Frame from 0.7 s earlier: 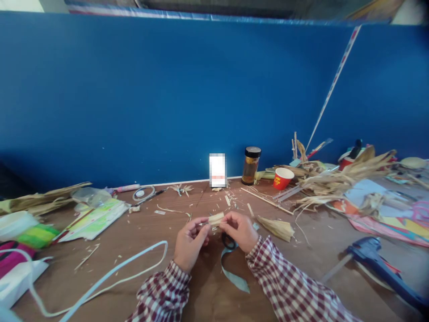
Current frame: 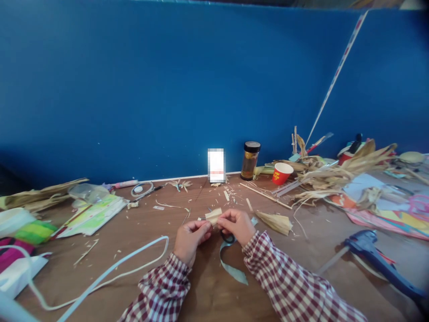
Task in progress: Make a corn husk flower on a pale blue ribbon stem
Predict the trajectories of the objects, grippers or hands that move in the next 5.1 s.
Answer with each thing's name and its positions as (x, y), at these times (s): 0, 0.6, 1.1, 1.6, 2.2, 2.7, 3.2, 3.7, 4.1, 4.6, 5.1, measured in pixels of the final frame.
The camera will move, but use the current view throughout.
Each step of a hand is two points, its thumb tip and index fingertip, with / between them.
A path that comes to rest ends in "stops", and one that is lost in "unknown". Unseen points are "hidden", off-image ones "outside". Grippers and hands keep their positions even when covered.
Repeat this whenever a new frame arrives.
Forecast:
small flat corn husk piece: (213, 215) (213, 217) (211, 222) (212, 226) (209, 228) (199, 219) (186, 211) stops
black-handled scissors: (227, 237) (227, 237) (227, 237) (227, 237) (227, 237) (224, 223) (221, 214) (211, 238) stops
left hand: (211, 223)/(210, 224) (212, 223)/(203, 221) (218, 231)/(215, 223) (219, 233)/(217, 222) (215, 231)/(212, 221) (205, 220)/(202, 218) (191, 214)/(189, 212) (187, 214)/(185, 213) stops
right hand: (217, 219)/(219, 221) (217, 219)/(225, 216) (219, 223)/(223, 214) (221, 224)/(220, 216) (231, 210)/(229, 204) (226, 233)/(232, 227) (223, 221)/(223, 203) (212, 251)/(207, 243) (215, 249)/(209, 250) stops

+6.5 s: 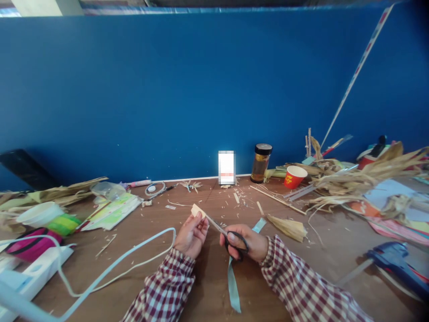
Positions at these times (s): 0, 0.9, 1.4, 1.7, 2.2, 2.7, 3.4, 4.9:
small flat corn husk piece: (198, 212) (210, 216) (221, 225) (218, 221) (210, 217) (205, 216) (221, 224) (223, 223)
black-handled scissors: (227, 235) (237, 225) (242, 229) stops
narrow corn husk strip: hidden hidden hidden hidden (231, 211) (239, 204) (235, 203) (235, 203)
left hand: (201, 214)/(198, 214) (216, 219)/(212, 216) (227, 230)/(222, 222) (225, 228)/(221, 222) (215, 219)/(212, 223) (213, 218)/(212, 215) (225, 229)/(223, 230) (223, 225)/(219, 226)
right hand: (228, 233)/(223, 244) (242, 242)/(233, 224) (221, 239)/(228, 231) (224, 231)/(228, 229) (234, 216)/(236, 224) (240, 210)/(236, 213) (229, 230)/(226, 225) (227, 224)/(232, 222)

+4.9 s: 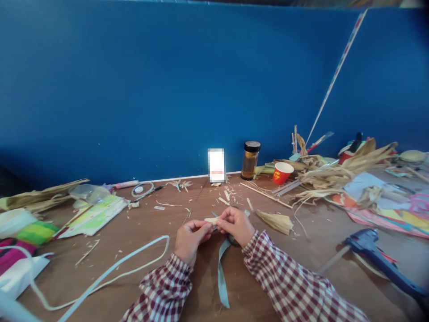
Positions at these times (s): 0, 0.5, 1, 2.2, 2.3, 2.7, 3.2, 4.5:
small flat corn husk piece: (212, 221) (216, 222) (212, 221) (213, 230) (212, 233) (198, 219) (183, 211) (187, 211)
black-handled scissors: (226, 227) (226, 227) (226, 227) (226, 227) (226, 227) (226, 227) (223, 224) (223, 218)
pale blue ribbon: (220, 261) (220, 261) (220, 261) (220, 261) (220, 261) (220, 261) (228, 255) (210, 229)
left hand: (212, 223)/(208, 225) (211, 221)/(208, 213) (214, 225)/(207, 215) (220, 236)/(214, 219) (220, 241)/(217, 228) (206, 222)/(204, 225) (190, 211)/(186, 210) (191, 214)/(187, 216)
right hand: (216, 222)/(221, 220) (220, 221)/(226, 216) (219, 223)/(222, 216) (219, 232)/(216, 220) (218, 238)/(214, 224) (231, 212)/(232, 211) (225, 232)/(226, 222) (223, 222)/(223, 212)

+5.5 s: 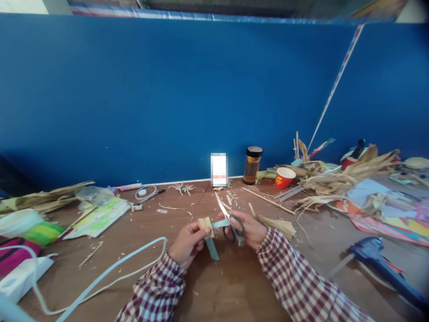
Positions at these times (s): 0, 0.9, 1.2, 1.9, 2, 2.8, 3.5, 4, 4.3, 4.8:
small flat corn husk piece: (205, 224) (188, 214) (187, 214) (187, 215) (187, 215) (190, 215) (185, 214) (197, 217) (201, 220) (211, 225)
black-handled scissors: (230, 222) (218, 235) (217, 237) (217, 238) (217, 238) (218, 235) (226, 221) (225, 223) (227, 222) hidden
pale blue ribbon: (211, 234) (201, 230) stops
left hand: (211, 228)/(209, 231) (190, 216)/(187, 218) (189, 216)/(187, 218) (189, 216)/(186, 220) (189, 216)/(185, 221) (194, 217)/(189, 222) (191, 216)/(186, 219) (202, 221)/(198, 223) (207, 223)/(203, 224) (218, 230)/(214, 232)
right hand: (229, 218)/(220, 216) (222, 239)/(213, 239) (220, 243)/(214, 245) (219, 244)/(214, 246) (219, 245)/(213, 246) (222, 239)/(214, 243) (225, 226)/(220, 225) (229, 233)/(226, 214) (229, 229)/(233, 221) (210, 241)/(219, 228)

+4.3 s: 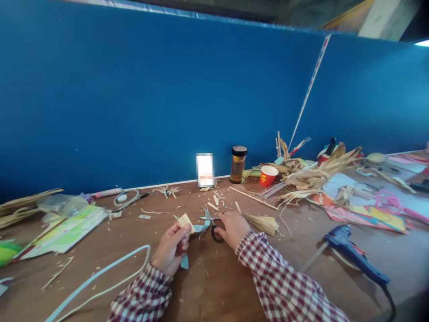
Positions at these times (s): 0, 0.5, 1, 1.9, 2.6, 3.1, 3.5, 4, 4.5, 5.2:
small flat corn husk piece: (186, 224) (197, 228) (196, 227) (188, 223) (201, 237) (201, 240) (198, 226) (201, 226) (201, 227) (204, 230)
left hand: (192, 226)/(189, 227) (204, 232)/(200, 235) (201, 229)/(195, 236) (194, 227)/(190, 229) (204, 237)/(201, 240) (204, 235)/(201, 244) (190, 223)/(192, 220) (200, 231)/(199, 231) (201, 230)/(197, 232) (204, 232)/(198, 221)
right hand: (216, 230)/(220, 221) (196, 245)/(205, 230) (203, 228)/(205, 231) (221, 212)/(220, 213) (206, 234)/(199, 223) (205, 239)/(202, 237) (208, 225)/(207, 227) (205, 226)/(206, 226) (205, 225)/(207, 226) (207, 228)/(210, 219)

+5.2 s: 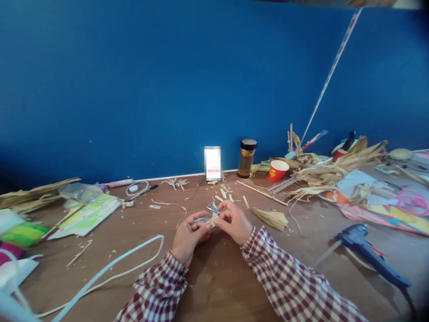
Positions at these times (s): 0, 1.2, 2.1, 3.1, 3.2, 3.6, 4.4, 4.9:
small flat corn husk piece: (212, 222) (211, 222) (211, 226) (187, 209) (185, 208) (178, 209) stops
black-handled scissors: hidden hidden hidden (221, 209) (220, 210) (204, 232) stops
left hand: (212, 223)/(206, 213) (213, 229)/(210, 219) (213, 228)/(210, 230) (191, 212)/(188, 213) (188, 211)/(185, 213) (182, 209)/(179, 211) stops
right hand: (215, 220)/(218, 211) (213, 222)/(216, 210) (217, 215)/(217, 211) (227, 212)/(222, 205) (221, 217)/(219, 201) (205, 245)/(203, 236) (206, 241)/(203, 238) (208, 242)/(203, 239)

